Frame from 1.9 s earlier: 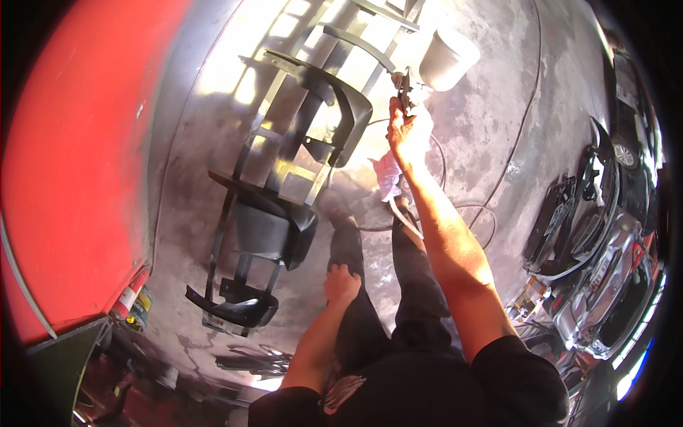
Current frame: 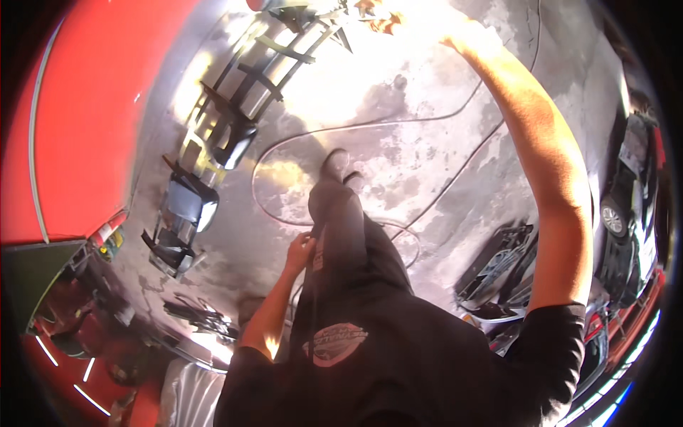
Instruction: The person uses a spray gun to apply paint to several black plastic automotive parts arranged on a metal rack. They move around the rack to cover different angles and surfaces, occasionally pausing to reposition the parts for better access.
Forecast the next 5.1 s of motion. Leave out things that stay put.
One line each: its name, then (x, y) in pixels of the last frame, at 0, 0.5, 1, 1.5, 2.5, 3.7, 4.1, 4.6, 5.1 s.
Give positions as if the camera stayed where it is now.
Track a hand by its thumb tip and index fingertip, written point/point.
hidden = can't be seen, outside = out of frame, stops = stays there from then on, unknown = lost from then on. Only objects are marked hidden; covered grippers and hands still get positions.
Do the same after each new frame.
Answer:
silver paint spray gun with cup: (357, 11) (331, 8) outside outside (248, 17) (274, 54) (268, 45) outside (322, 25)
left hand: (312, 239)/(308, 234) (368, 182)/(368, 181) (412, 78)/(398, 91) (458, 21)/(434, 33) (439, 23)/(436, 32) stops
right hand: (391, 20)/(375, 4) (368, 12)/(345, 7) outside outside (263, 17)/(261, 20) (295, 50)/(293, 51) (283, 46)/(282, 48) outside (342, 17)/(336, 22)

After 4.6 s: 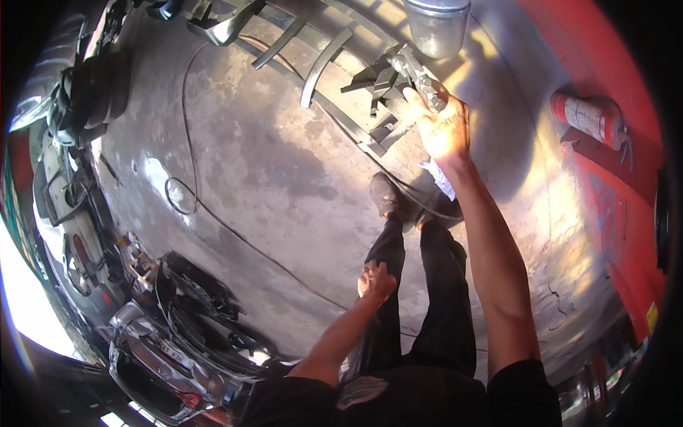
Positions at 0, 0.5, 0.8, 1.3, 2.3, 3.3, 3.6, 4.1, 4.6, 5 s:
silver paint spray gun with cup: (420, 66) (354, 136) (414, 88) (344, 112) (310, 48) outside (306, 2) outside outside (431, 9)
long air hose: (190, 144) (190, 144) (190, 144) (190, 144) (190, 144) (418, 211) (438, 223) (501, 189) (466, 235) (403, 264)
left hand: (389, 278)/(383, 270) (386, 274)/(380, 268) (387, 276)/(381, 270) (392, 274)/(386, 265) (400, 271)/(396, 262) (496, 217)/(481, 177) (484, 228)/(478, 215) (544, 172)/(537, 166) (506, 225)/(499, 223) (444, 258)/(439, 254)
right hand: (409, 90)/(414, 80) (361, 169)/(362, 156) (404, 114)/(408, 100) (357, 153)/(360, 138) (310, 77)/(322, 67) outside/(368, 9) (328, 18)/(347, 18) outside outside (442, 27)/(441, 26)

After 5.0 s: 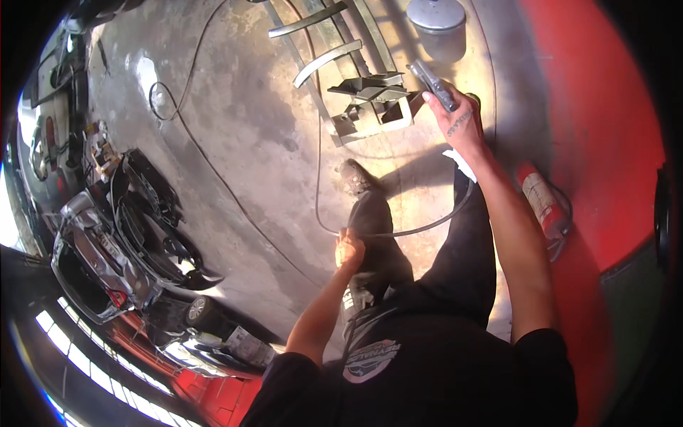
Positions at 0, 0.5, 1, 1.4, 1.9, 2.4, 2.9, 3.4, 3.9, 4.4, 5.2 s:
silver paint spray gun with cup: (431, 70) (314, 125) (373, 35) (315, 49) (267, 51) (263, 115) (260, 152) (230, 101) (224, 84) (244, 128) (234, 134)
long air hose: (326, 228) (252, 262) (214, 228) (180, 187) (151, 123) (171, 107) (168, 111) (174, 87) (169, 75) (169, 74) (166, 44)
left hand: (357, 237)/(356, 232) (322, 250)/(320, 246) (279, 227)/(277, 222) (242, 215)/(243, 204) (199, 166)/(202, 157) (179, 146)/(182, 145) (164, 146)/(168, 145) (151, 118)/(155, 115) (151, 104)/(154, 100) (151, 101)/(153, 99) (148, 68)/(151, 68)
right hand: (427, 90)/(432, 85) (314, 153)/(325, 137) (350, 54)/(367, 56) (305, 71)/(318, 70) (250, 68)/(267, 67) (240, 114)/(252, 116) (245, 142)/(246, 145) (215, 93)/(221, 96) (213, 73)/(221, 75) (238, 113)/(236, 116) (226, 114)/(229, 117)

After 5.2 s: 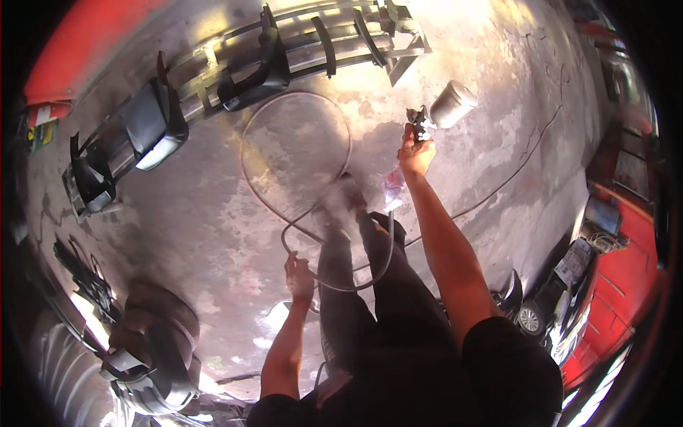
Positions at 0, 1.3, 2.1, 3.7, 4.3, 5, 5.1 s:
silver paint spray gun with cup: (429, 120) (329, 7) (340, 31) (297, 54) (313, 35) (370, 41) (349, 5)
long air hose: (285, 235) (233, 215) (204, 213) (195, 235) (203, 219) (218, 212) (214, 206)
left hand: (306, 268)/(307, 263) (204, 222)/(203, 216) (179, 216)/(184, 208) (177, 227)/(181, 223) (180, 224)/(185, 221) (186, 219)/(193, 211) (185, 216)/(191, 207)
right hand: (407, 129)/(409, 132) (304, 18)/(329, 21) (317, 41)/(322, 51) (276, 60)/(291, 69) (284, 48)/(289, 50) (346, 49)/(351, 55) (332, 17)/(340, 16)

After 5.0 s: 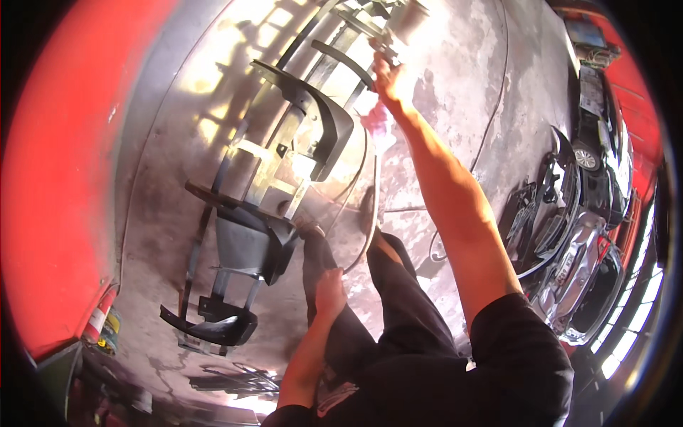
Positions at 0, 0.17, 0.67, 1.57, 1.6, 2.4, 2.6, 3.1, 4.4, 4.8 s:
silver paint spray gun with cup: (391, 43) (348, 17) (456, 74) (397, 85) (384, 78) (405, 123) (352, 78) (432, 114) outside outside
long air hose: (361, 256) (354, 255) (369, 269) (368, 289) (364, 287) (362, 299) (361, 275) (404, 250) (457, 141) (477, 111)
left hand: (340, 282)/(340, 272) (339, 281)/(338, 270) (342, 281)/(340, 274) (341, 286)/(340, 280) (342, 285)/(341, 280) (334, 287)/(336, 281) (336, 282)/(336, 276) (367, 252)/(367, 249) (475, 143)/(471, 147) (506, 114)/(502, 118)
right hand: (378, 62)/(379, 63) (346, 39)/(344, 32) (431, 68)/(432, 76) (387, 94)/(386, 99) (379, 85)/(377, 83) (388, 136)/(386, 131) (350, 109)/(342, 100) (440, 127)/(428, 123) (425, 1)/outside outside

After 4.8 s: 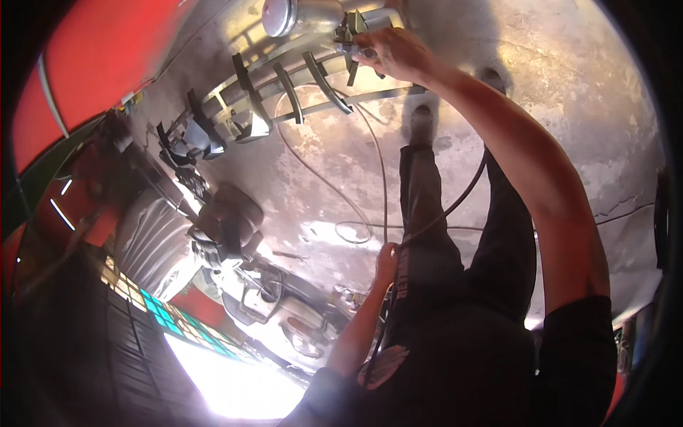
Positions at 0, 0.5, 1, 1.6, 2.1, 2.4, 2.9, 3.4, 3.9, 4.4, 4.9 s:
silver paint spray gun with cup: (341, 38) (385, 118) (347, 67) (252, 51) (246, 98) (230, 58) (260, 133) (273, 121) (292, 96) (240, 192) (268, 174)
long air hose: (385, 219) (427, 231) (439, 221) (420, 204) (401, 208) (406, 210) (404, 213) (409, 216) (374, 239) stops
left hand: (397, 251)/(395, 247) (446, 263)/(443, 260) (470, 248)/(463, 243) (454, 219)/(449, 216) (436, 218)/(431, 212) (436, 216)/(431, 211) (441, 219)/(435, 214) (447, 221)/(441, 217) (412, 248)/(408, 245) (388, 257)/(386, 254) (390, 256)/(390, 250)
right hand: (355, 65)/(350, 52) (414, 126)/(408, 114) (373, 82)/(367, 68) (258, 69)/(267, 52) (260, 109)/(273, 88) (232, 76)/(239, 59) (272, 147)/(280, 133) (285, 136)/(289, 121) (300, 123)/(313, 110) (250, 199)/(251, 189) (276, 182)/(280, 174)

